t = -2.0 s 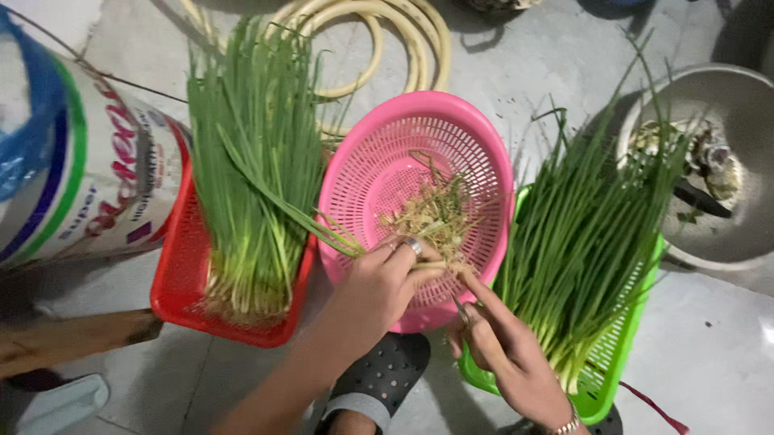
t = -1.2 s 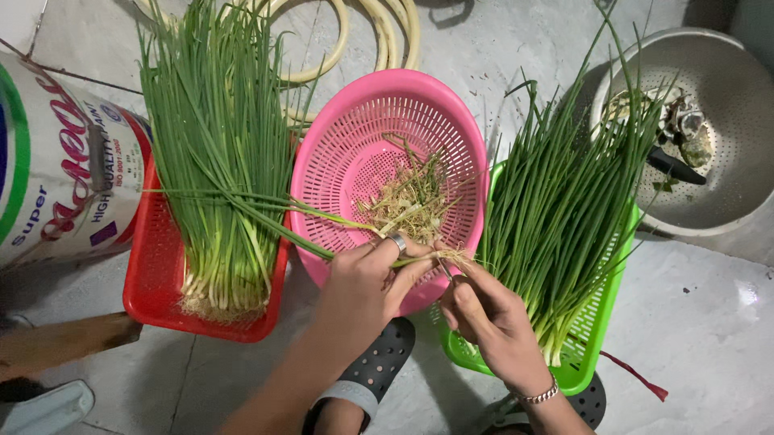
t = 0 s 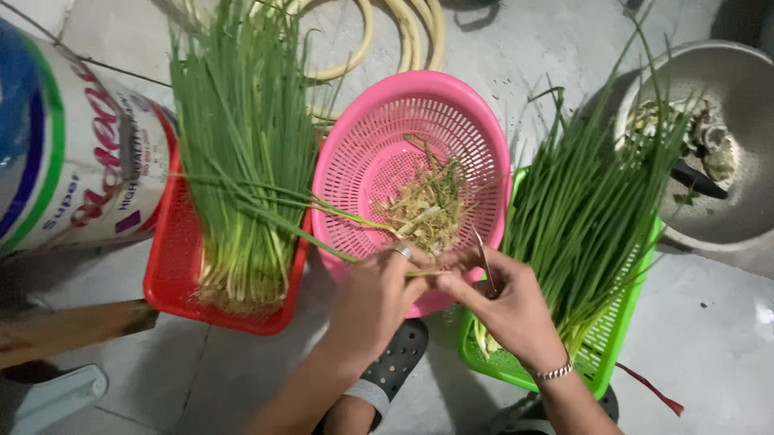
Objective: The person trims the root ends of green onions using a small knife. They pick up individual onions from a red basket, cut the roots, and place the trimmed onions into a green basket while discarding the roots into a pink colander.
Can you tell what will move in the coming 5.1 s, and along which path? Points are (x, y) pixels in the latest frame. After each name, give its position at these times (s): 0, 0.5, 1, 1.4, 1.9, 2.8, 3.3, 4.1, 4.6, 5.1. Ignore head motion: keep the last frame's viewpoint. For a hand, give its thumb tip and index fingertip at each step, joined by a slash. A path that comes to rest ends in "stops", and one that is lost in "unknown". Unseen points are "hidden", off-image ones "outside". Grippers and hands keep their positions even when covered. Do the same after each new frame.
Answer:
small knife: (487, 268) (516, 289) (496, 360) (486, 298) (450, 281) (491, 208) (498, 328) (619, 329) (469, 289) (447, 273)
thick green onion: (317, 243) (366, 252) (357, 277) (416, 271) (419, 283) (408, 282) (429, 293) hidden hidden hidden
thin curved green onion: (302, 202) (302, 202) (302, 202) (302, 202) (302, 202) (302, 202) (302, 202) (289, 196) (370, 252) (381, 284)
left hand: (436, 279)/(418, 266) (362, 260)/(382, 275) (333, 205)/(358, 219) (418, 286)/(421, 317) (429, 295)/(432, 317) (408, 297)/(421, 322) (400, 211)/(418, 219) (383, 238)/(381, 213) (404, 244)/(404, 247) (399, 274)/(384, 285)
right hand: (444, 277)/(440, 267) (480, 308)/(474, 319) (469, 375)/(462, 350) (492, 313)/(453, 262) (455, 292)/(426, 255) (477, 206)/(458, 175) (473, 337)/(453, 314) (589, 312)/(585, 298) (476, 298)/(460, 245) (450, 283)/(437, 247)

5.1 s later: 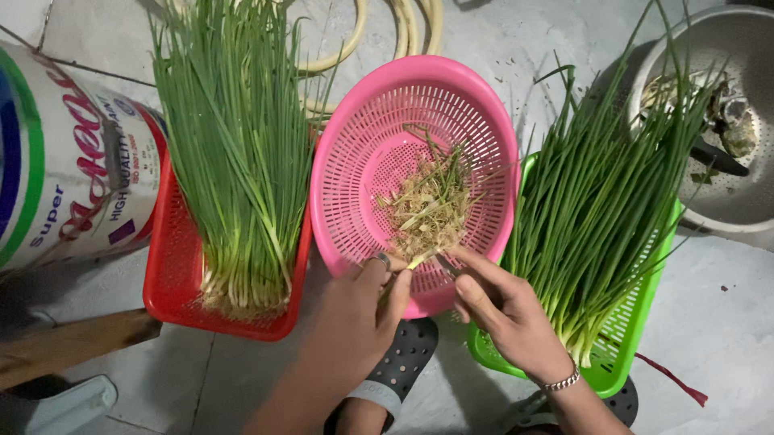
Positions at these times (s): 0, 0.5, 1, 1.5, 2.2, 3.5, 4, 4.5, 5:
small knife: (457, 274) (447, 279) (448, 279) (458, 275) (437, 288) (453, 281) (471, 264) (493, 256) (532, 243)
thin curved green onion: (387, 288) (389, 287) (393, 291) (391, 290) (386, 284) (402, 337) (405, 334) (408, 282) (389, 258)
left hand: (406, 279)/(391, 290) (416, 266)/(413, 274) (420, 270)/(409, 284) (416, 268)/(413, 279) (401, 277)/(405, 272) (419, 284)/(427, 274) (419, 282)/(429, 275) (420, 282)/(429, 262) (456, 315)/(427, 301)
right hand: (460, 286)/(444, 247) (450, 292)/(433, 262) (452, 292)/(437, 264) (451, 276)/(433, 263) (429, 301)/(420, 246) (444, 288)/(427, 251) (469, 273)/(454, 237) (475, 261)/(469, 212) (479, 254)/(474, 257)

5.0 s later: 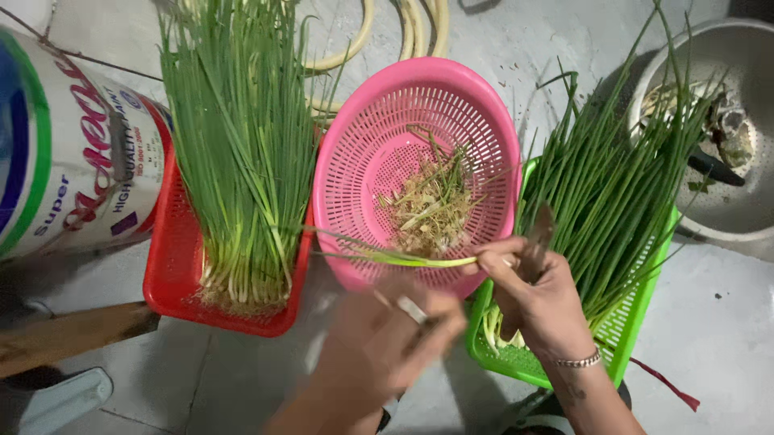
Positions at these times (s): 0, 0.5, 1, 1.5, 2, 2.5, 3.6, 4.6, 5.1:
small knife: (535, 247) (508, 281) (456, 278) (442, 280) (447, 271) (498, 263) (435, 332) (467, 243) (473, 261)
thin curved green onion: (393, 257) (389, 236) (401, 235) (412, 236) (407, 249) (410, 255) (360, 209) (408, 281) (409, 281)
left hand: (460, 316)/(431, 301) (411, 246)/(438, 242) (409, 261)/(423, 281) (417, 277)/(413, 307) (415, 269)/(418, 294) (410, 276)/(409, 303) (366, 214)/(382, 215) (400, 301)/(415, 306) (399, 298)/(413, 309)
right hand: (482, 256)/(476, 259) (464, 299)/(455, 297) (464, 292)/(432, 231) (448, 294)/(421, 260) (444, 285)/(429, 248) (476, 264)/(462, 262) (404, 345)/(410, 355) (468, 257)/(450, 206) (471, 275)/(456, 211)

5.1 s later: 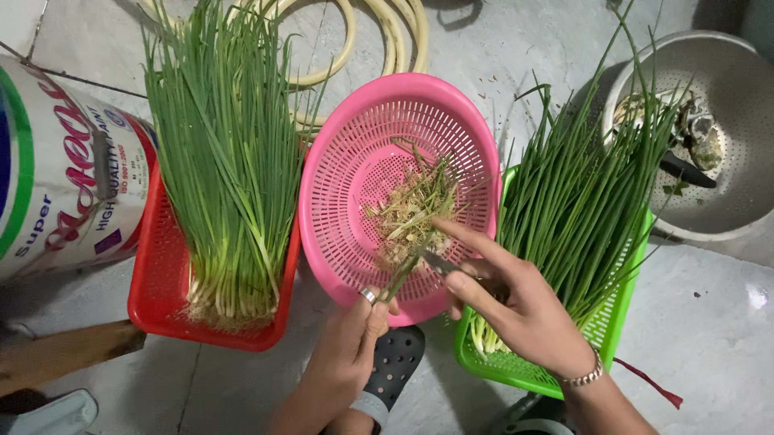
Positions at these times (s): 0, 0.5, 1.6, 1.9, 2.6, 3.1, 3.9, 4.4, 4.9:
small knife: (450, 268) (441, 257) (486, 220) (487, 213) (541, 345) (541, 338) (585, 313) (398, 370) (404, 328)
thin curved green onion: (392, 290) (390, 291) (375, 293) (353, 290) (509, 208) hidden hidden hidden hidden
slender green onion: hidden hidden hidden hidden hidden hidden hidden (213, 255) (291, 267)
left hand: (382, 307)/(397, 318) (378, 310)/(395, 321) (366, 312)/(377, 324) (345, 308)/(361, 319) (514, 202)/(533, 216) (475, 228)/(474, 193) (178, 280)/(181, 278) (207, 306)/(196, 300) (320, 339)/(330, 314)
right hand: (448, 282)/(433, 220) (450, 270)/(436, 210) (478, 222)/(455, 197) (465, 214)/(454, 202) (502, 344)/(494, 328) (523, 339)/(520, 332) (562, 334)/(547, 322) (382, 399)/(380, 387) (391, 336)/(388, 348)

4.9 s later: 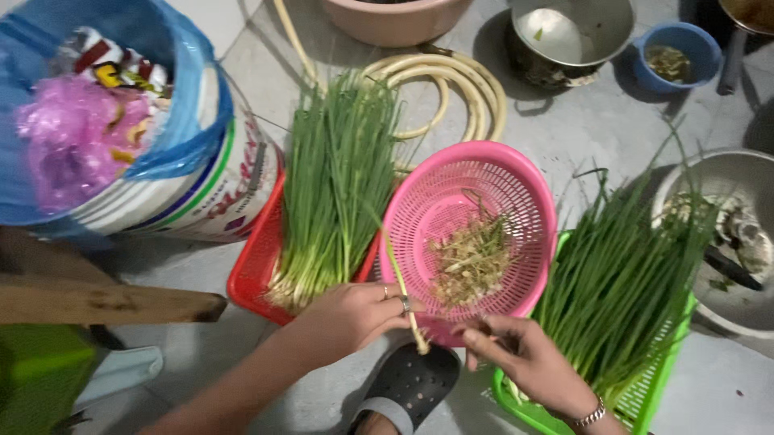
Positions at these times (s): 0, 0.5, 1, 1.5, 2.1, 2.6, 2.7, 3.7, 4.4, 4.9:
small knife: (474, 335) (578, 331) (571, 309) (560, 308) (551, 289) (520, 293) (517, 284) (557, 264) (515, 294) (517, 291)
slender green onion: (394, 263) (499, 285) (494, 293) (499, 295) (484, 290) (463, 282) (465, 285) stops
left hand: (407, 325)/(416, 308) (531, 296)/(526, 284) (535, 296)/(529, 292) (536, 296)/(532, 302) (522, 294)/(517, 291) (483, 282)/(474, 279) (485, 284)/(473, 282) (482, 283)/(474, 288) (479, 289)/(472, 265) (482, 294)/(475, 264)
right hand: (464, 337)/(456, 351) (598, 329)/(554, 274) (585, 320)/(549, 277) (573, 317)/(539, 286) (565, 284)/(529, 270) (519, 301)/(511, 246) (515, 299)/(503, 253) (558, 267)/(535, 230) (513, 309)/(500, 257) (520, 303)/(495, 265)

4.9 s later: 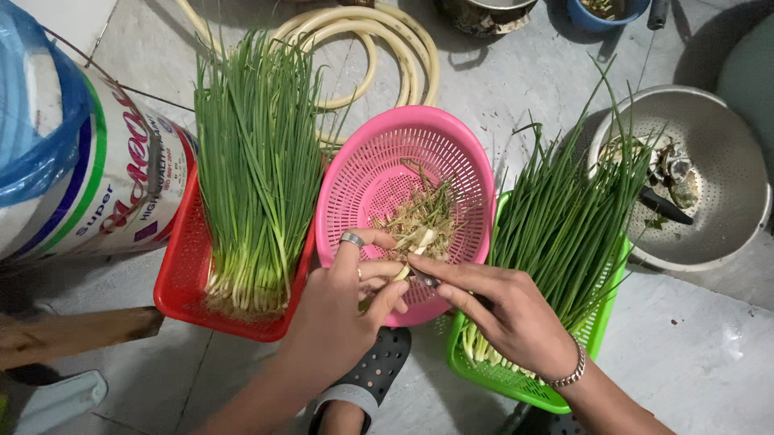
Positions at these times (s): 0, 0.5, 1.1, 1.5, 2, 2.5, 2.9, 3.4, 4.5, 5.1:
small knife: (435, 282) (492, 243) (484, 259) (473, 251) (462, 275) (459, 274) (457, 289) (446, 289) (459, 264) (459, 273)
slender green onion: (389, 283) (393, 283) (395, 282) (341, 281) (319, 276) (322, 274) (320, 279) (319, 279) (310, 280) (315, 287)
right hand: (439, 294)/(412, 256) (483, 252)/(466, 210) (453, 273)/(446, 242) (461, 264)/(438, 232) (439, 291)/(431, 273) (439, 289)/(437, 266) (462, 305)/(444, 240) (458, 305)/(431, 254) (459, 277)/(433, 241) (462, 289)/(447, 233)

